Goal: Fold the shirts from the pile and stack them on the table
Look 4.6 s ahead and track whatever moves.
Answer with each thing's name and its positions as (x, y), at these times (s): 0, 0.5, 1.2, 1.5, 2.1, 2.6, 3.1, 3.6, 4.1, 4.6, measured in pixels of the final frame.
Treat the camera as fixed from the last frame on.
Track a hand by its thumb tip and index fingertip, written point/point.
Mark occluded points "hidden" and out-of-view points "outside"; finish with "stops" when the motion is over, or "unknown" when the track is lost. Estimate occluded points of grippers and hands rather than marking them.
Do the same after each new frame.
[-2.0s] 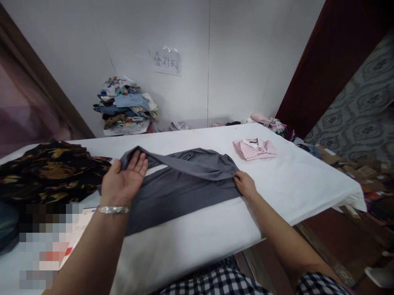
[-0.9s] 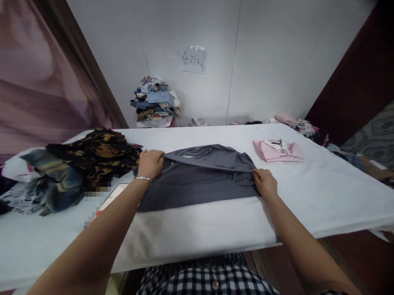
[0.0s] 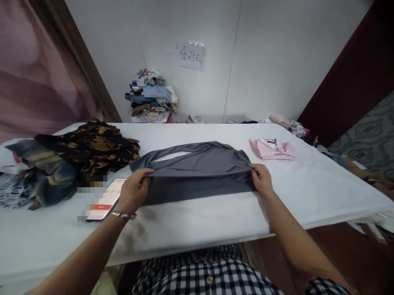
left hand: (148, 179)/(154, 174) (141, 204)/(152, 197) (139, 205)/(154, 196) (153, 178)/(156, 173) (163, 167)/(163, 171) (157, 157)/(159, 159) (153, 157)/(159, 157) (154, 173)/(160, 173) (168, 174)/(168, 169) (172, 159)/(180, 159)
right hand: (253, 171)/(248, 168) (255, 181)/(249, 182) (248, 190)/(243, 186) (233, 174)/(228, 172) (165, 154)/(163, 151) (204, 102)/(201, 102) (267, 103)/(267, 102) (292, 145)/(293, 145) (289, 140)/(290, 141) (222, 140)/(219, 137)

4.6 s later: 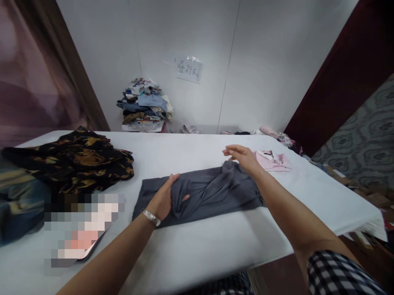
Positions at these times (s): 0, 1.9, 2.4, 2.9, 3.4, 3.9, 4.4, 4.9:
left hand: (176, 175)/(183, 174) (161, 228)/(162, 221) (149, 199)/(150, 197) (149, 171)/(150, 175) (150, 185)/(150, 180) (156, 187)/(151, 183) unknown
right hand: (229, 153)/(225, 150) (241, 176)/(237, 175) (240, 174)/(238, 173) (237, 167)/(238, 170) (235, 167)/(237, 169) (238, 164)/(233, 160) (241, 168)/(237, 167) (233, 173)/(229, 169)

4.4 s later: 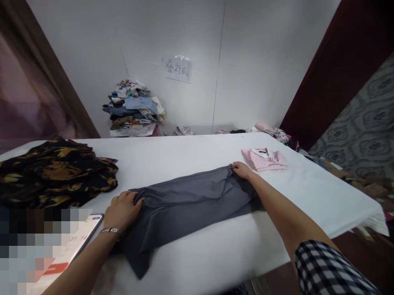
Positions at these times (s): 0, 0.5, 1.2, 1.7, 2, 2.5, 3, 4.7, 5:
gray long-sleeved shirt: (194, 205) (195, 201) (199, 202) (201, 201) (203, 201) (201, 202) (196, 202) (203, 200) (203, 201)
right hand: (235, 169)/(231, 168) (228, 175)/(223, 172) (208, 194)/(205, 188) (209, 199)/(204, 195) (209, 199)/(204, 195) (209, 199)/(204, 194) (234, 173)/(231, 169) (220, 187)/(215, 186) (220, 187)/(215, 186)

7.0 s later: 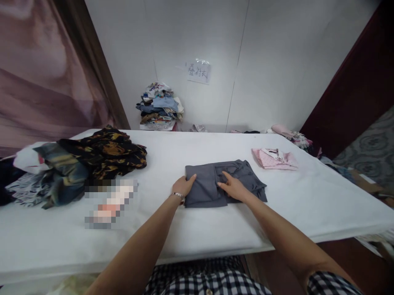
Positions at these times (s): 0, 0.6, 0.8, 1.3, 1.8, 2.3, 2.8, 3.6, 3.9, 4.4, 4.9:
gray long-sleeved shirt: (222, 183) (220, 183) (218, 183) (218, 183) (236, 179) (239, 180) (240, 180) (239, 180) (238, 178) (262, 152) (275, 152)
left hand: (195, 174)/(190, 182) (194, 175)/(191, 183) (195, 178)/(191, 181) (197, 176)/(194, 181) (228, 168)/(227, 165) (225, 183)/(224, 176) (232, 192)/(231, 180) (228, 187)/(226, 176) (225, 181)/(221, 172) (224, 181)/(220, 174) (225, 183)/(222, 176)
right hand: (220, 181)/(223, 170) (219, 183)/(216, 177) (219, 181)/(216, 175) (211, 184)/(209, 174) (246, 177)/(246, 167) (258, 181)/(253, 171) (260, 183)/(258, 174) (252, 174)/(250, 177) (251, 176)/(247, 173) (274, 152)/(276, 146) (274, 155)/(273, 152)

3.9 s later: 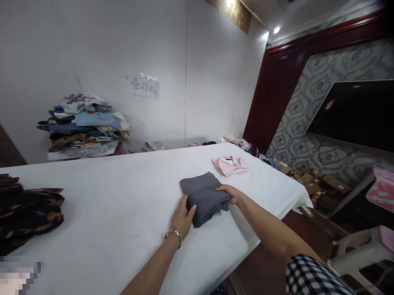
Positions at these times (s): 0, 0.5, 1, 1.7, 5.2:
gray long-sleeved shirt: (205, 197) (222, 165) (231, 160) (231, 162) hidden
left hand: (193, 205)/(187, 195) (191, 205)/(186, 197) (193, 208)/(188, 200) (191, 211)/(191, 203) unknown
right hand: (216, 190)/(213, 188) (230, 163)/(230, 157) (231, 163)/(229, 161) (233, 165)/(231, 165) (174, 216)/(173, 221)

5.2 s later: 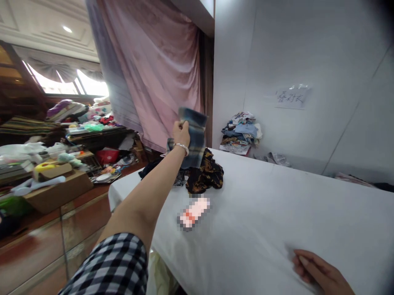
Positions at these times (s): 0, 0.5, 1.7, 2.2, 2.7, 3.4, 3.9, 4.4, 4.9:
blue and yellow plaid shirt: (193, 139) (281, 223) (314, 254) (310, 252) (355, 274) (365, 210) (316, 205) (295, 221) (293, 222)
left hand: (187, 122)/(188, 125) (273, 196)/(274, 193) (251, 200)/(246, 195) (252, 212)/(249, 215) outside/(360, 290) (299, 231)/(291, 226) (233, 135)/(243, 125) (294, 159)/(290, 149) (271, 233)/(270, 217)
right hand: (301, 256)/(293, 257) (328, 244)/(317, 241) outside outside (302, 244)/(291, 224) outside/(380, 180) outside unknown

